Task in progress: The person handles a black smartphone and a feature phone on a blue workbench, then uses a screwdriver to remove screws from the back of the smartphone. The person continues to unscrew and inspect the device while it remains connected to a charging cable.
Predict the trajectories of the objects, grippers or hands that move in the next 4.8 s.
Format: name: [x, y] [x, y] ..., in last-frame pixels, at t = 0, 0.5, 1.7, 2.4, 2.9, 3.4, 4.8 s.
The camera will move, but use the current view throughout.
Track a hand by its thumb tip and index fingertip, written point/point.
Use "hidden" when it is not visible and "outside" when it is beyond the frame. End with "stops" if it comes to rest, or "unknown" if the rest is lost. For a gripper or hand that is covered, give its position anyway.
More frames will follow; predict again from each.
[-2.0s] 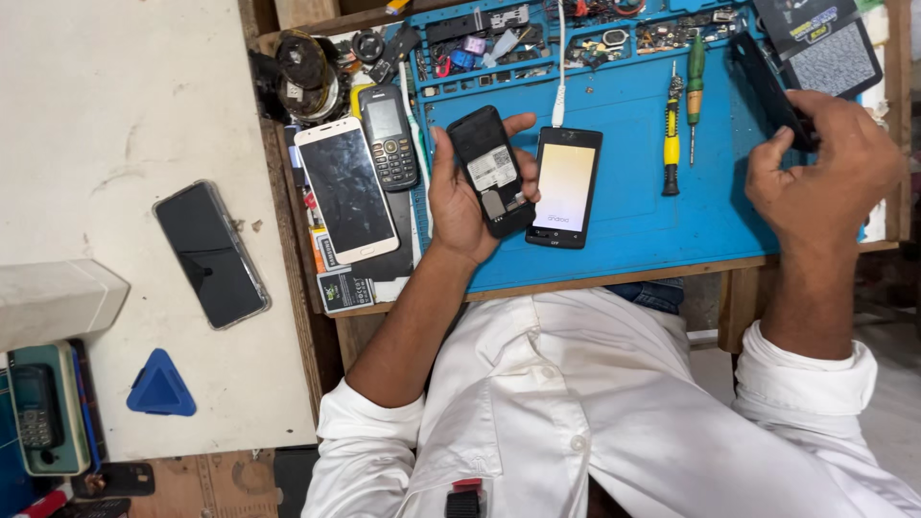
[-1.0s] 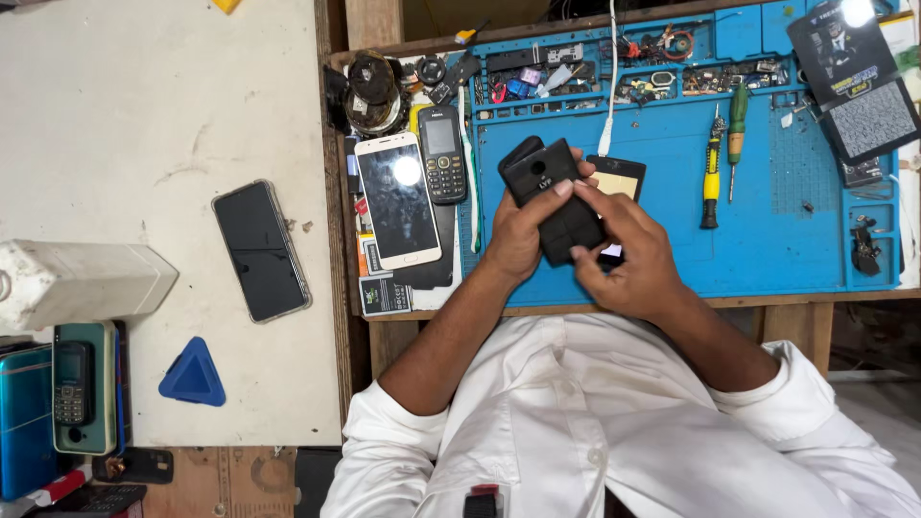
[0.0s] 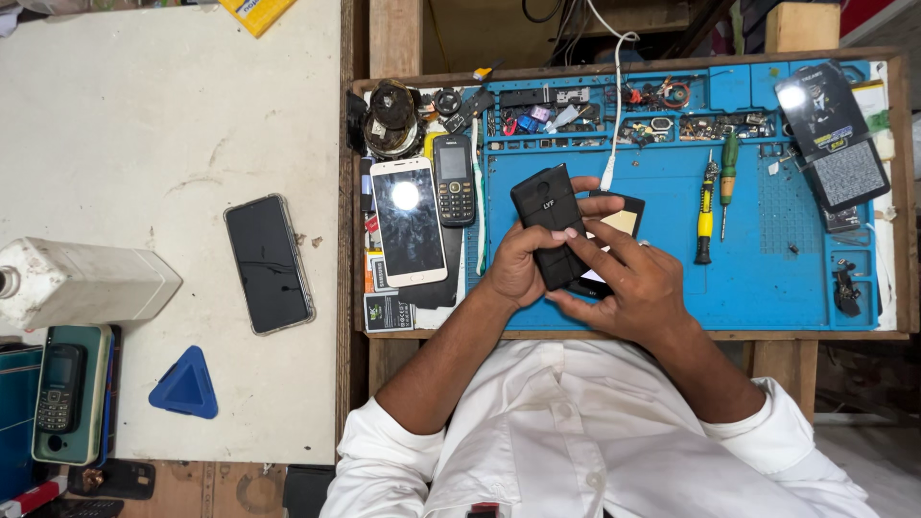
black feature phone: [551, 227] [551, 226] [613, 235] [608, 219] [613, 225] [677, 201] [918, 117]
black phone back cover: [553, 224] [552, 223] [595, 240] [571, 231] [576, 230] [594, 210] [565, 215]
left hand: [559, 239]/[592, 184] [560, 228]/[588, 180] [595, 248]/[603, 187] [601, 229]/[599, 177] [610, 232]/[596, 162] [598, 212]/[574, 147] [514, 181]/[581, 160]
right hand: [549, 291]/[568, 234] [550, 291]/[567, 230] [659, 255]/[637, 194] [618, 280]/[637, 193] [619, 304]/[637, 216] [679, 263]/[706, 208] [686, 181]/[668, 160]

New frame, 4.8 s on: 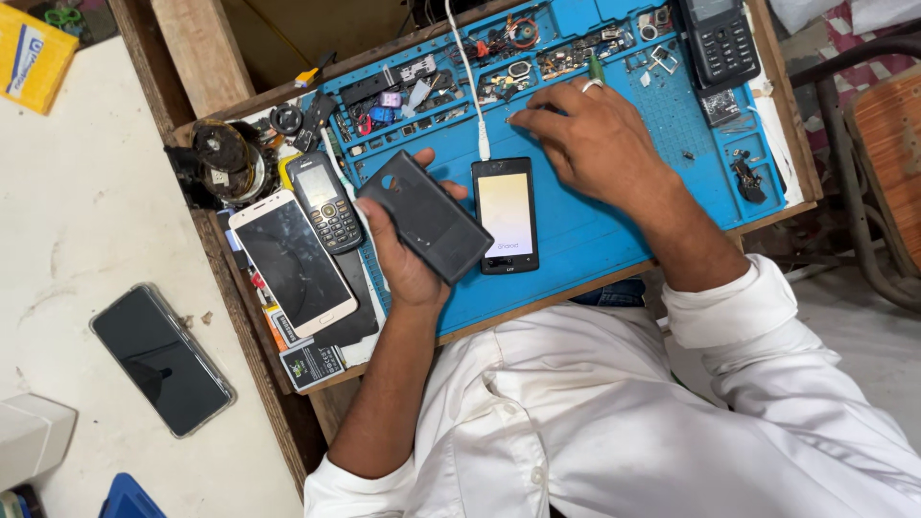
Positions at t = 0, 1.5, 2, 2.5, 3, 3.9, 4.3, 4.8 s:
black phone back cover: [426, 217] [407, 173] [379, 167] stops
left hand: [357, 201]/[427, 151] [447, 196]/[421, 163] [473, 205]/[458, 180] [471, 201]/[464, 191] [459, 208]/[456, 204] [462, 207]/[459, 203] [458, 207]/[455, 207] [447, 197]/[438, 195]
right hand: [541, 137]/[517, 121] [523, 132]/[525, 123] [522, 121]/[527, 111] [479, 201]/[476, 184] [471, 212]/[476, 204] [470, 211]/[473, 200] [466, 212]/[471, 202] [468, 206]/[454, 196]

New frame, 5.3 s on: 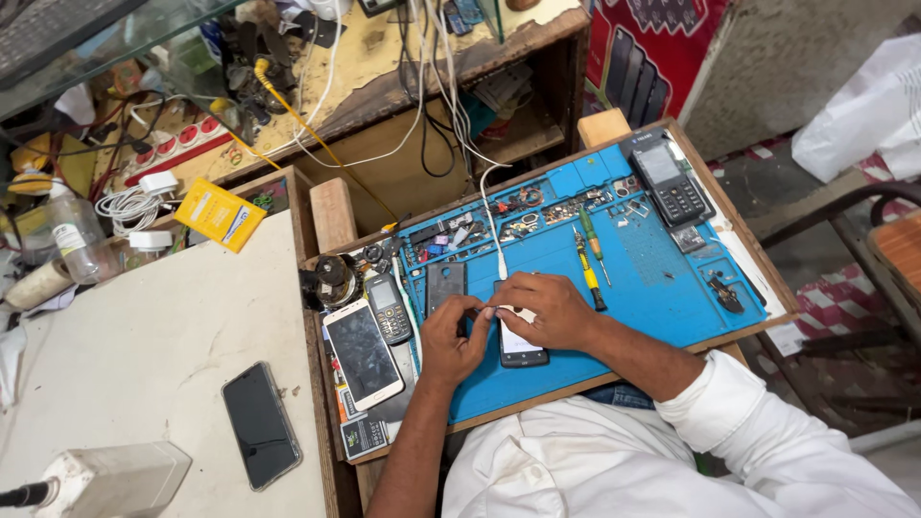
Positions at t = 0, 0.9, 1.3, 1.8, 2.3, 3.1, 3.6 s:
left hand: [490, 308]/[481, 308] [492, 316]/[488, 308] [491, 318]/[490, 310] [489, 317]/[488, 313] [491, 317]/[491, 314] [500, 331]/[498, 301] [505, 325]/[498, 289]
right hand: [498, 315]/[492, 307] [495, 316]/[487, 304] [497, 316]/[489, 305] [496, 322]/[494, 310] [497, 319]/[495, 311] [503, 305]/[501, 295] [550, 261]/[555, 259]

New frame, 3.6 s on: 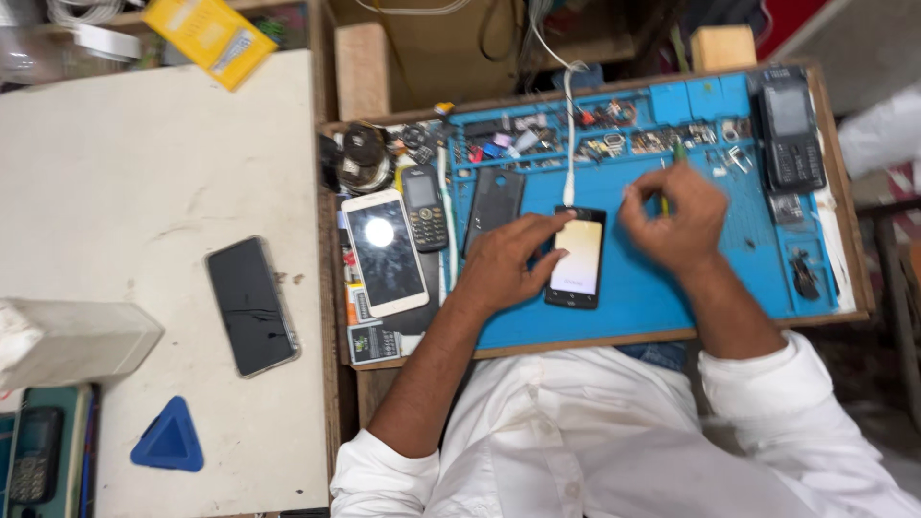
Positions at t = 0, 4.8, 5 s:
black phone back cover: [494, 206] [525, 221] [528, 220]
left hand: [566, 254]/[572, 212] [541, 254]/[535, 222] [542, 253]/[536, 221]

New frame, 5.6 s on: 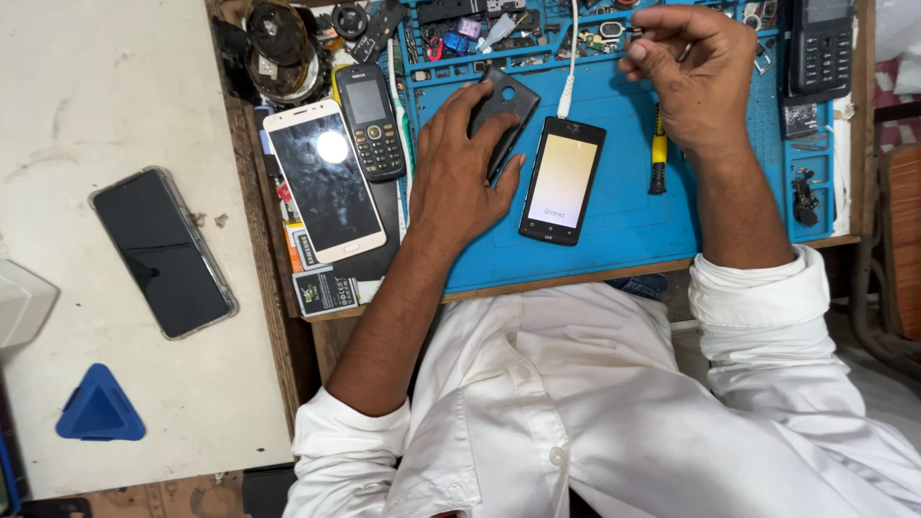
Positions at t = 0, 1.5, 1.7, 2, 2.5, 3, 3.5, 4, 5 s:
black phone back cover: [499, 118] [499, 151] [498, 122] [511, 131] [516, 120] [514, 119] [519, 117] [513, 118] [533, 107]
yellow and black screwdriver: [659, 142] [659, 142] [659, 142] [659, 142] [659, 142] [659, 142] [659, 142] [659, 142] [734, 112]
left hand: [517, 161]/[511, 120] [512, 153]/[502, 125] [510, 159]/[506, 119] [516, 163]/[518, 125] [522, 158]/[523, 120] [519, 155]/[520, 109] [513, 147]/[507, 66] [512, 143]/[506, 85] [524, 150]/[528, 86]

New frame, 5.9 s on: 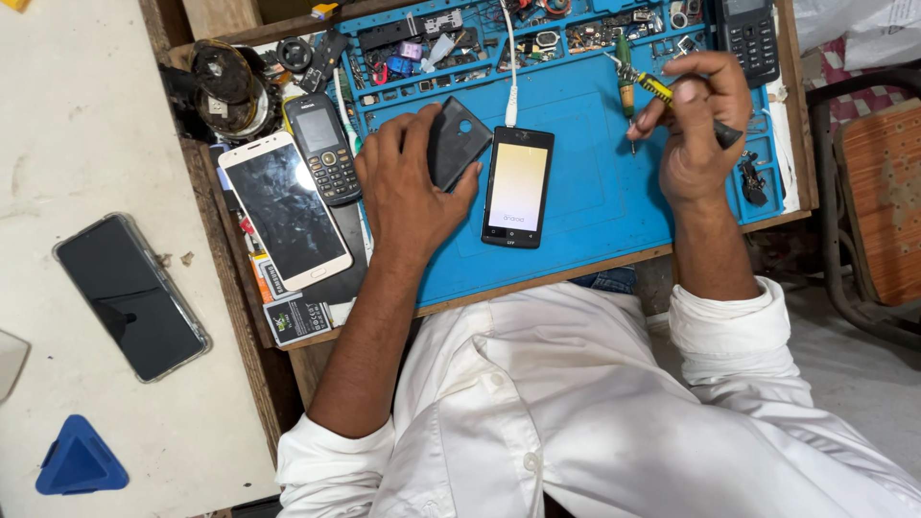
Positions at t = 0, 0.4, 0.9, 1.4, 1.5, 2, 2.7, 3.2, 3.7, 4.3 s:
black phone back cover: [455, 142] [435, 150] [428, 149] [421, 164] stops
black smartphone with lit screen: [518, 187] [518, 187] [518, 187] [518, 187] [518, 187] [508, 178] [503, 174] [517, 169] [514, 157] [471, 152]
yellow and black screwdriver: [668, 95] [664, 107] [671, 103] [696, 90] [697, 81] [694, 79] [682, 96] [665, 93] hidden hidden
white charging cable: [512, 58] [512, 58] [512, 58] [512, 58] [512, 58] [512, 58] [512, 58] [512, 58] [512, 58] outside
left hand: [474, 175]/[435, 109] [466, 158]/[408, 116] [476, 162]/[459, 139] [520, 203]/[517, 184] [533, 216]/[528, 179] [545, 225]/[533, 143] [528, 213]/[512, 131] [528, 214]/[511, 127] [524, 210]/[490, 125] [500, 194]/[427, 121]
right hand: [679, 90]/[672, 81] [643, 95]/[648, 99] [650, 85]/[649, 107] [676, 73]/[674, 62] [675, 69]/[676, 56] [651, 111]/[674, 84] [647, 112]/[669, 87] [628, 86]/[649, 60] outside [548, 3]/outside

